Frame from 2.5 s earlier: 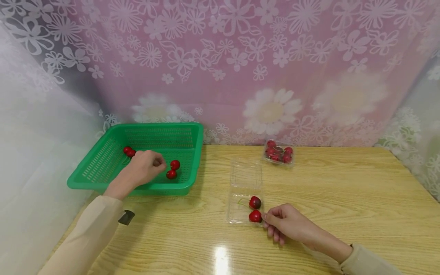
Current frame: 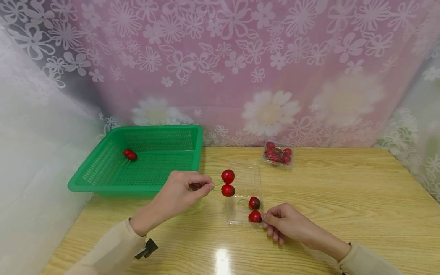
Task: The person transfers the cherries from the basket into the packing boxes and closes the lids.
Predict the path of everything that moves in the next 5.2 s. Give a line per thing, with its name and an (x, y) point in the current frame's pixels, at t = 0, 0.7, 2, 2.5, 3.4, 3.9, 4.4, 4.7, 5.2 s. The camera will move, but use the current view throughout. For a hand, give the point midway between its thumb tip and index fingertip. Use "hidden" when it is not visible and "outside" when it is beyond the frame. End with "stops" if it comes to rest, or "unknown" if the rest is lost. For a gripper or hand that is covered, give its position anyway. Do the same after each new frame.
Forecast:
pair of red cherries: (228, 183) (243, 203) stops
left hand: (218, 188) (236, 205) (240, 203) (239, 205) (238, 201) (223, 174) (188, 134) (172, 130) (149, 135)

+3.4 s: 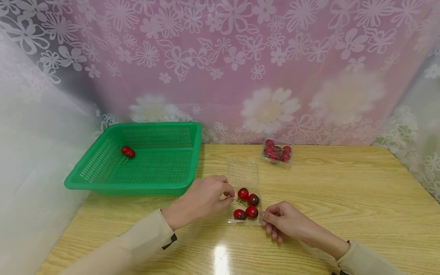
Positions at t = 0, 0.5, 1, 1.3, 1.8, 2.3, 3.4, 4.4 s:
pair of red cherries: (128, 152) (128, 152) (128, 152) (128, 152) (128, 152) (128, 152) (129, 152) (131, 164)
left hand: (237, 200) (222, 172) (186, 132) (171, 127) (147, 133) (137, 150) (134, 155) (133, 155)

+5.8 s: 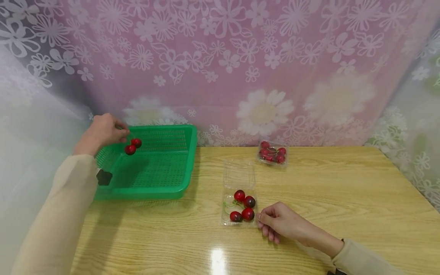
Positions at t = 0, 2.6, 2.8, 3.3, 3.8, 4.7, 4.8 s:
pair of red cherries: (133, 146) (220, 186) (222, 189) (229, 198) (230, 198) hidden hidden
left hand: (135, 131) (220, 180) (224, 185) (231, 191) (234, 189) (249, 195) (250, 197)

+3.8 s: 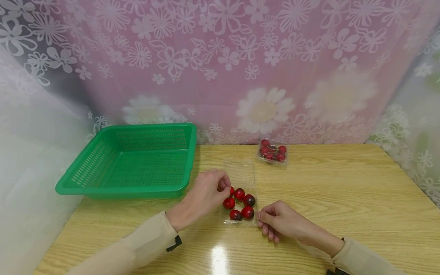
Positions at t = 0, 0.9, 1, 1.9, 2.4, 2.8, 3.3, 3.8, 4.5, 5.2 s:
left hand: (234, 188) (249, 194) (250, 196) (241, 197) (243, 196) (231, 196) (227, 224) (230, 229) stops

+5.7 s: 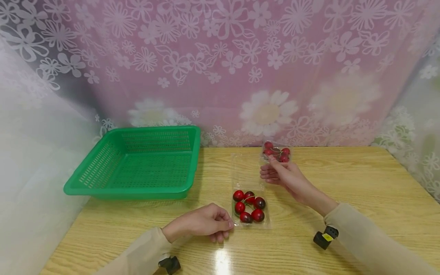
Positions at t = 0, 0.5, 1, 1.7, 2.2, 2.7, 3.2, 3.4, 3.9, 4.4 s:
left hand: (237, 228) (238, 225) (237, 223) (237, 225) (238, 218) stops
right hand: (270, 163) (269, 165) (270, 171) (268, 185) (268, 195) (266, 201) (274, 211) (273, 218) stops

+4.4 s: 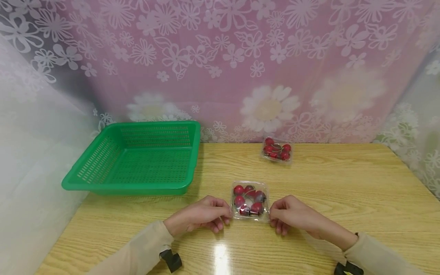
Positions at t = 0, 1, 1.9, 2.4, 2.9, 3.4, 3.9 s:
pair of red cherries: (239, 196) (239, 196) (238, 195) (239, 196) (239, 195) (241, 198) (261, 195)
clear plastic clamshell box: (250, 201) (250, 201) (248, 200) (250, 201) (249, 200) (252, 203) (271, 202)
left hand: (236, 215) (237, 216) (236, 216) (237, 216) (237, 217) (239, 220) (223, 217)
right hand: (273, 218) (273, 217) (271, 214) (274, 216) (273, 217) (268, 198) (271, 208)

